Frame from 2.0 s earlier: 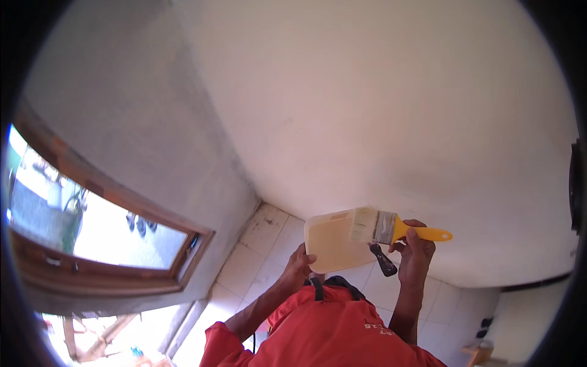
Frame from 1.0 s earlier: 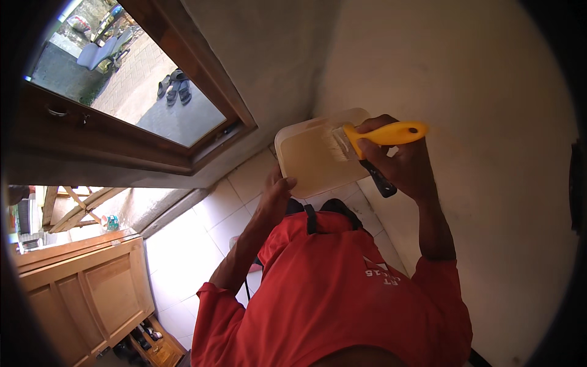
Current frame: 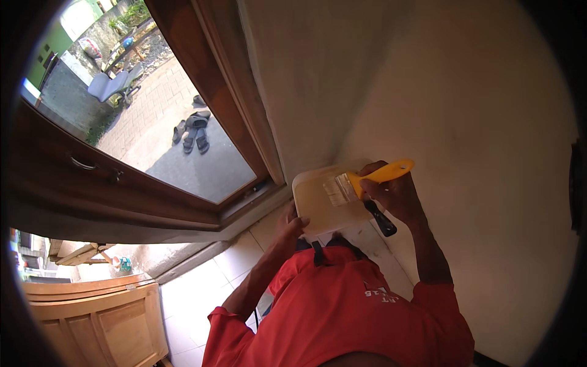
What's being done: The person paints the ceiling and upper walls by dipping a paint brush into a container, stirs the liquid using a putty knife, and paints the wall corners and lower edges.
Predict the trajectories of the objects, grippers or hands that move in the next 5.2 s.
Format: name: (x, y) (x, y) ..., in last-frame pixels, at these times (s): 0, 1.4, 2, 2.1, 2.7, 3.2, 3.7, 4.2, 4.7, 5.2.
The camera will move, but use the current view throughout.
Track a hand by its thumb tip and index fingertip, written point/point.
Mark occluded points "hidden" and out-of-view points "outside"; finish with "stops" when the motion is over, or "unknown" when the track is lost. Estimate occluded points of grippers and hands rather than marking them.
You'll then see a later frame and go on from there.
yellow-handled paint brush: (360, 183) (365, 168) (365, 164) (369, 159) hidden hidden hidden hidden outside hidden
translucent plastic paint container: (330, 199) (321, 197) (322, 200) (322, 198) (331, 187) (339, 185) stops
black-handled putty knife: (378, 217) (370, 198) (369, 201) (366, 200) (365, 194) (372, 193) stops
left hand: (305, 221)/(309, 200) (304, 208)/(305, 191) (302, 217)/(302, 197) (303, 215)/(303, 195) (301, 212)/(305, 189) (307, 210)/(312, 189) stops
right hand: (362, 185)/(362, 178) (370, 163)/(365, 163) (374, 158)/(367, 157) (385, 149)/(378, 147) unknown

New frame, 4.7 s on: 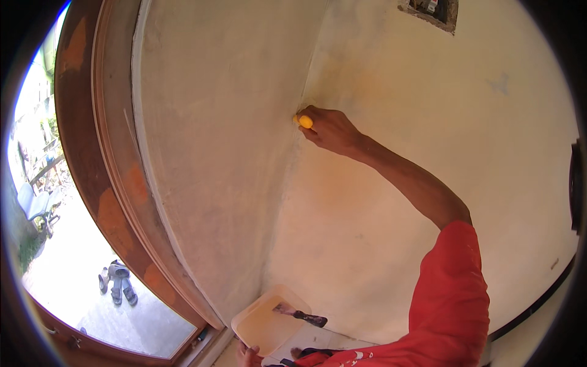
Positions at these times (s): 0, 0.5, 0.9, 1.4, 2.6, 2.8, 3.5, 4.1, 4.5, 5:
yellow-handled paint brush: (302, 120) (342, 75) (348, 72) (304, 137) (298, 201) (308, 208) (281, 311) (315, 288) (329, 266) (339, 232)
translucent plastic paint container: (271, 320) (272, 320) (273, 323) (275, 323) (274, 324) (271, 320) (275, 321) (292, 308) (299, 298) (289, 297)
black-handled putty knife: (300, 315) (302, 315) (303, 318) (303, 318) (303, 319) (303, 315) (326, 325) (329, 307) (334, 295) (316, 300)
left hand: (255, 348)/(251, 330) (256, 346)/(253, 329) (256, 347)/(254, 332) (257, 347)/(255, 331) (254, 345)/(253, 331) (253, 344)/(250, 331) (259, 341)/(256, 327) (276, 329)/(274, 318) (285, 318)/(281, 308) (261, 309)/(262, 304)
right hand: (308, 120)/(305, 110) (348, 81)/(339, 73) (343, 86)/(342, 80) (303, 144)/(302, 136) (306, 200)/(300, 196) (306, 211)/(305, 204) (282, 315)/(281, 308) (317, 290)/(314, 284) (341, 255)/(335, 257) (356, 226)/(349, 225)

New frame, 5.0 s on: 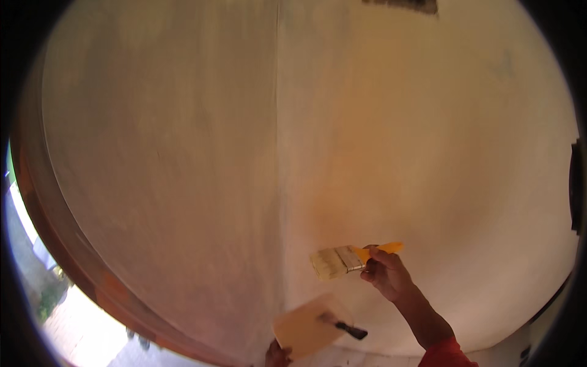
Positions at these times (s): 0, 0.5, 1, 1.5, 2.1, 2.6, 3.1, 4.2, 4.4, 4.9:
yellow-handled paint brush: (356, 257) (346, 13) outside outside outside outside outside outside stops
translucent plastic paint container: (312, 326) (324, 273) (344, 260) (344, 264) (337, 270) (331, 277) (332, 281) (334, 268) (335, 273) (334, 274)
black-handled putty knife: (343, 326) hidden hidden hidden hidden (358, 286) (359, 290) hidden hidden hidden
left hand: (282, 342)/(284, 335) (298, 276)/(298, 273) (316, 274)/(313, 272) (313, 283)/(310, 280) (315, 289)/(310, 286) (319, 298)/(311, 294) (314, 305)/(305, 301) stops
right hand: (375, 247)/(367, 247) (348, 10)/(350, 8) outside outside outside outside outside outside outside outside

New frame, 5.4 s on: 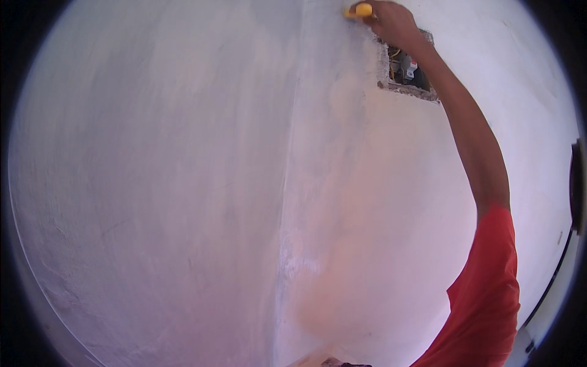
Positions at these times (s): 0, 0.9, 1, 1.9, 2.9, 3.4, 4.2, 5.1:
yellow-handled paint brush: (358, 11) (345, 147) (361, 106) (346, 25) (394, 196) (397, 249) (411, 214) (389, 254)
translucent plastic paint container: (319, 359) (316, 359) (314, 360) (316, 355) outside (364, 322) (388, 254) (364, 279)
black-handled putty knife: (344, 364) (345, 364) (344, 365) (345, 361) outside (388, 316) (412, 249) (393, 275)
left hand: outside outside outside outside outside (352, 337)/(340, 340) (389, 258)/(378, 261) (354, 290)/(346, 291)
right hand: (363, 20)/(360, 12) (352, 129)/(343, 122) (357, 107)/(353, 98) (352, 23)/(347, 19) (364, 32)/(362, 23) (400, 255)/(393, 251) (417, 212)/(414, 210) (396, 242)/(391, 248)

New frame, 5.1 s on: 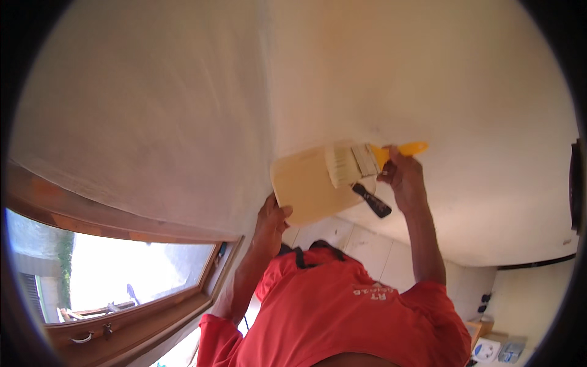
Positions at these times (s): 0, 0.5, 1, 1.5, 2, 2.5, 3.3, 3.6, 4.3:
yellow-handled paint brush: (374, 159) (391, 110) hidden hidden outside (307, 32) (287, 85) outside outside
translucent plastic paint container: (319, 182) (315, 185) (318, 192) (329, 199) (324, 200) (329, 200) (332, 199) stops
left hand: (287, 206)/(290, 189) (283, 215)/(285, 195) (288, 226)/(287, 201) (296, 228)/(296, 203) (298, 230)/(298, 205) (301, 232)/(300, 208) stops
right hand: (394, 147)/(385, 149) (414, 112)/(406, 103) unknown

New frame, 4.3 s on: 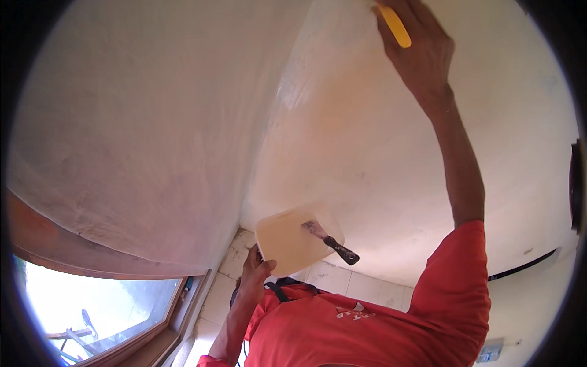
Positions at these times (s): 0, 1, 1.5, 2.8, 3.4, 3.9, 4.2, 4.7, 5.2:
yellow-handled paint brush: (390, 20) (350, 107) hidden outside (328, 137) (366, 82) (365, 144) (307, 240) (300, 236)
translucent plastic paint container: (298, 239) (297, 238) (293, 236) (286, 243) (298, 243) (296, 242) (300, 243) (299, 242) (284, 245)
black-handled putty knife: (330, 242) (329, 243) (327, 242) (320, 247) (333, 248) (331, 246) (333, 248) (350, 272) (333, 265)
left hand: (273, 263)/(269, 244) (272, 258)/(268, 241) (270, 251)/(268, 241) (262, 252)/(261, 245) (267, 266)/(264, 245) (271, 265)/(267, 246) (273, 266)/(271, 248) (276, 265)/(274, 246) (262, 266)/(262, 251)
right hand: (376, 24)/(368, 10) (359, 111)/(351, 104) unknown

